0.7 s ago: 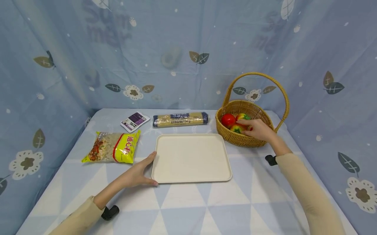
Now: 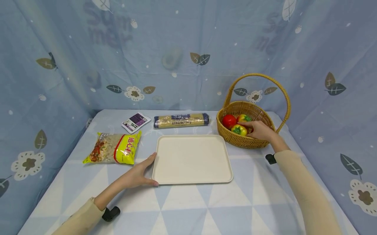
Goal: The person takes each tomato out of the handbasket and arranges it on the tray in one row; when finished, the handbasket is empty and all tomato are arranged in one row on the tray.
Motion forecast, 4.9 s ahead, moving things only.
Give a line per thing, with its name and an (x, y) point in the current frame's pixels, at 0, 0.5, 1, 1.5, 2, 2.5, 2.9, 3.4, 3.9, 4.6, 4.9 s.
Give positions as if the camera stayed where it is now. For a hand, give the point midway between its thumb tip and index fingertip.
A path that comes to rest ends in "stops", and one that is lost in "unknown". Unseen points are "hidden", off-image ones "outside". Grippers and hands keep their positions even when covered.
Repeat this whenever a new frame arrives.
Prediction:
yellow-red tomato with green stem: (239, 131) (241, 130) (244, 125) (239, 126) (228, 133) (215, 140) (205, 143) (194, 148) (180, 150) (169, 151) (167, 152)
right hand: (241, 130) (243, 129) (246, 125) (242, 126) (230, 134) (217, 140) (206, 143) (196, 147) (181, 149) (170, 148) (167, 149)

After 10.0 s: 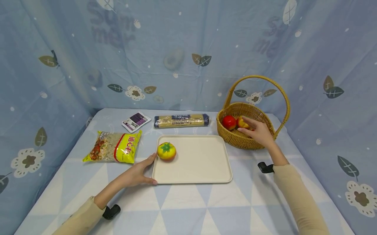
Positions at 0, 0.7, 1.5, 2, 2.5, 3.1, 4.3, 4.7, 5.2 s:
yellow-red tomato with green stem: (243, 123) (243, 123) (245, 123) (245, 122) (244, 122) (245, 121) (237, 121) (233, 122) (226, 126)
right hand: (240, 123) (244, 121) (245, 119) (244, 119) (244, 120) (244, 119) (238, 120) (233, 122) (226, 126)

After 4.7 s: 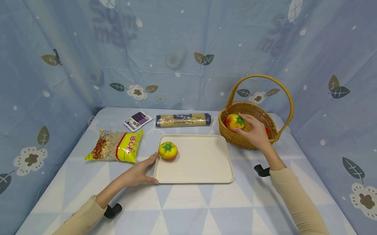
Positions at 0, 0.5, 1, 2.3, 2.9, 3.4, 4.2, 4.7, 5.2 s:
yellow-red tomato with green stem: (235, 123) (228, 126) (217, 132) (192, 150) (188, 151) stops
right hand: (236, 122) (228, 126) (217, 132) (189, 149) (185, 149) stops

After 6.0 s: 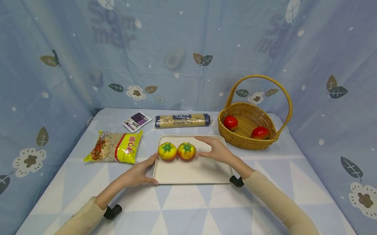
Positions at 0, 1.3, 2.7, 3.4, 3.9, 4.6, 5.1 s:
right hand: (194, 146) (215, 134) (228, 120) (228, 120) (231, 120) (234, 119) (234, 119)

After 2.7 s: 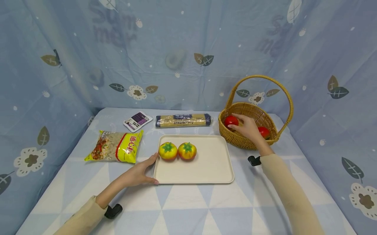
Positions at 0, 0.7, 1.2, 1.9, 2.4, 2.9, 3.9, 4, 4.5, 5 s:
mostly red tomato: (232, 122) (231, 122) (233, 122) (235, 119) (235, 120) (237, 119) (234, 120) (234, 121) (228, 127) (219, 138)
right hand: (229, 120) (228, 120) (232, 120) (234, 119) (235, 119) (236, 119) (236, 121) (235, 122) (230, 129) (221, 140)

